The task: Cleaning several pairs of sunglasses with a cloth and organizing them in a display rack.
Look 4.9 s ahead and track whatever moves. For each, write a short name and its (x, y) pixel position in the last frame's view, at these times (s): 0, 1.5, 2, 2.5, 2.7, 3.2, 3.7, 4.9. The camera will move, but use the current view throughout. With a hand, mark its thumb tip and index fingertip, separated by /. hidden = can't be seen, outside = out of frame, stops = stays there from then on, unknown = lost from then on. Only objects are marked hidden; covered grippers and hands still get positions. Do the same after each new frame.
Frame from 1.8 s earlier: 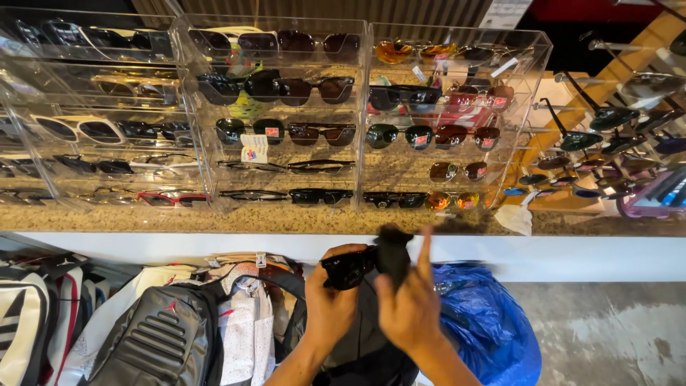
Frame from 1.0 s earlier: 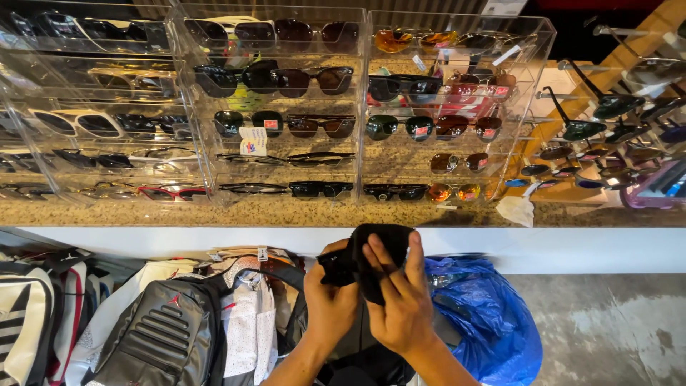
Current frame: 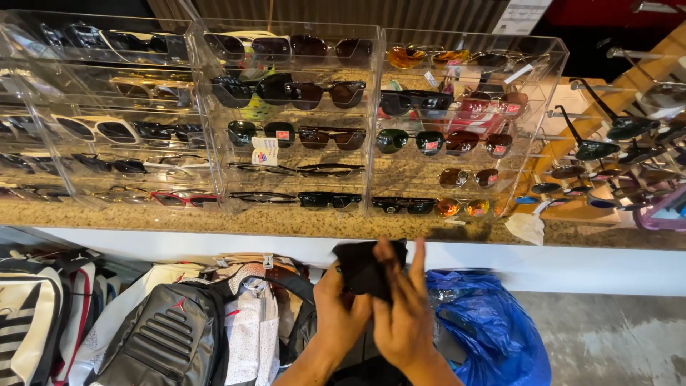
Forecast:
black sunglasses with a white tag: (392, 253) (372, 255) (365, 260) (366, 257) (349, 257) (368, 252) (326, 283) (364, 272)
black cleaning cloth: (366, 269) (347, 289) (346, 284) (321, 289) (322, 300) (320, 290) (348, 265) (417, 231)
left hand: (364, 284)/(363, 266) (354, 281)/(352, 250) (356, 280)/(352, 262) (337, 290)/(348, 256) (322, 291)/(341, 249) (339, 291)/(337, 261) (342, 288)/(336, 269) (356, 299)/(352, 265)
right hand: (374, 295)/(377, 252) (370, 325)/(368, 294) (366, 310)/(365, 276) (337, 314)/(333, 278) (338, 329)/(329, 293) (329, 321)/(327, 279) (356, 284)/(359, 243) (406, 276)/(399, 247)

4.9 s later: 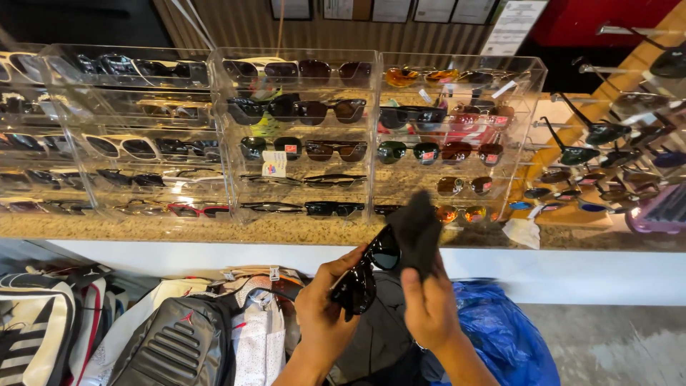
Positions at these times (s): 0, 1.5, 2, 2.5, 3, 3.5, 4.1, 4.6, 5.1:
black sunglasses with a white tag: (367, 268) (353, 279) (358, 279) (367, 257) (354, 275) (365, 271) (376, 263) (359, 264) (330, 237)
black cleaning cloth: (415, 232) (375, 268) (385, 257) (370, 295) (388, 268) (413, 233) (358, 279) (401, 242) (409, 274)
left hand: (360, 293)/(356, 261) (353, 301)/(353, 263) (363, 294)/(359, 254) (353, 293)/(351, 252) (357, 296)/(353, 255) (355, 289)/(358, 261) (362, 294)/(357, 280) (348, 286)/(351, 256) (320, 246)/(335, 244)
right hand: (406, 273)/(400, 247) (372, 308)/(369, 271) (381, 291)/(378, 250) (369, 345)/(377, 298) (385, 308)/(383, 268) (420, 264)/(414, 225) (362, 328)/(361, 302) (398, 275)/(400, 239) (429, 274)/(413, 266)

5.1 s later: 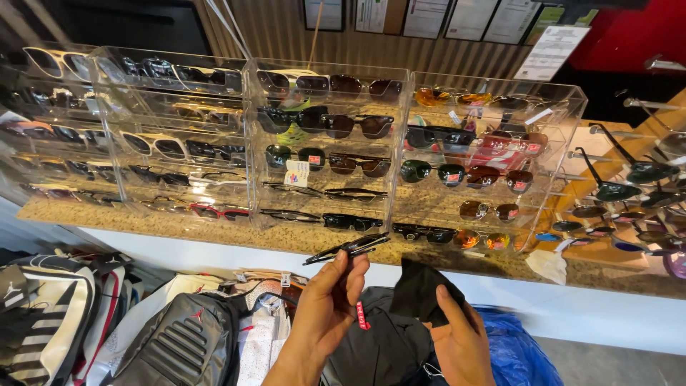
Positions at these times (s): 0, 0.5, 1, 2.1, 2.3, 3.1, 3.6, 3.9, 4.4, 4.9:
black sunglasses with a white tag: (348, 249) (357, 257) (376, 280) (381, 250) (379, 233) (399, 217) (384, 221) (394, 248) (402, 287) (394, 291)
black cleaning cloth: (424, 294) (421, 274) (430, 279) (396, 297) (410, 293) (404, 237) (411, 269) (472, 298) (445, 291) (420, 284)
left hand: (338, 257)/(353, 257) (351, 264)/(358, 271) (363, 295)/(372, 265) (379, 269)/(370, 261) (358, 254)/(356, 242) (380, 254)/(368, 255) (364, 245)/(358, 230) (371, 260)/(371, 248) (389, 293)/(392, 277) (370, 302)/(378, 292)
right hand: (446, 296)/(429, 286) (412, 279)/(412, 262) (428, 288)/(416, 270) (422, 297)/(390, 283) (427, 298)/(416, 291) (401, 267)/(417, 257) (416, 291)/(415, 272) (462, 288)/(463, 258) (417, 300)/(412, 278) (414, 298)/(408, 284)

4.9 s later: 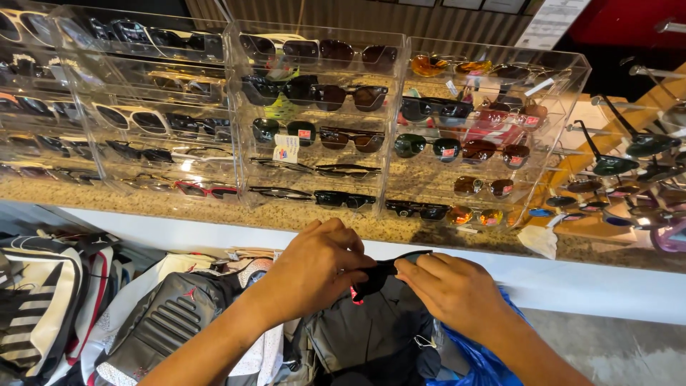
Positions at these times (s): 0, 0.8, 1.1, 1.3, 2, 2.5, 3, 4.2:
black sunglasses with a white tag: (386, 268) (397, 267) (402, 258) (406, 256) (362, 240) (381, 230) (385, 246) (396, 216)
black cleaning cloth: (413, 262) (437, 295) (458, 278) (463, 260) (398, 341) (436, 257) (398, 241) (382, 258)
left hand: (362, 278)/(370, 269) (358, 270)/(362, 260) (361, 277)/(365, 268) (363, 283)/(361, 275) (340, 258)/(346, 248) (357, 277)/(360, 270) (363, 313)/(374, 300) (365, 322)/(380, 310)
right hand: (406, 275)/(400, 261) (460, 275)/(460, 247) (464, 257)/(469, 232) (469, 234)/(469, 219) (415, 331)/(402, 333) (454, 283)/(460, 250) (402, 293)/(405, 267) (390, 296)/(389, 278)

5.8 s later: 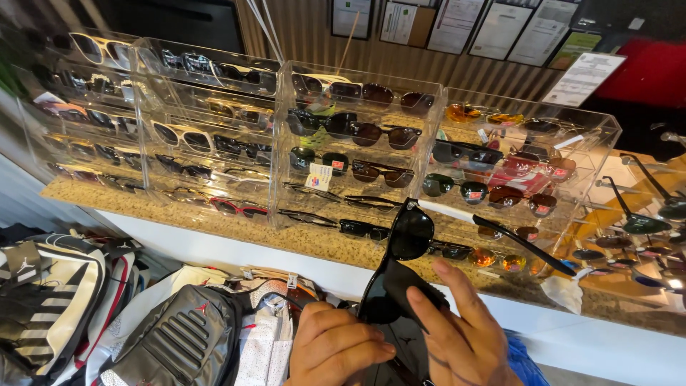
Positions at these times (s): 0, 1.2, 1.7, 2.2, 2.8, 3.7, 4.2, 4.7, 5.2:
black sunglasses with a white tag: (398, 257) (373, 274) (401, 289) (397, 297) (393, 283) (402, 315) (412, 314) (407, 313) (406, 316)
black cleaning cloth: (409, 289) hidden (468, 280) (426, 273) (461, 310) (426, 289) (427, 283) (417, 277) (415, 283)
left hand: (380, 361)/(391, 345) (351, 365)/(353, 360) outside/(385, 377) (379, 385)/(387, 377) (367, 382)/(376, 373) (384, 385)/(393, 377) outside stops

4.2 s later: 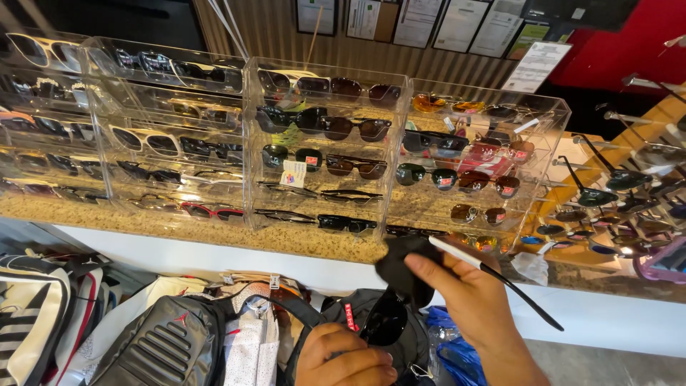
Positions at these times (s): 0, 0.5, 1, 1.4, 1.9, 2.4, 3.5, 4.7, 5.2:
black sunglasses with a white tag: (393, 298) (389, 298) (388, 300) (388, 296) (386, 290) (385, 286) (387, 289) (356, 161) (352, 166)
left hand: (391, 372)/(399, 366) (388, 375)/(397, 369) (391, 371)/(397, 369) (391, 367)/(394, 370) (385, 361)/(391, 362) (381, 360)/(389, 355) (380, 360)/(390, 355) (315, 240)/(327, 240) (311, 247)/(315, 248)
right hand: (419, 268)/(414, 246) (405, 265)/(420, 228) (401, 280)/(405, 232) (412, 273)/(413, 255) (410, 274)/(407, 257) (414, 272)/(420, 260) (405, 270)/(400, 254) unknown

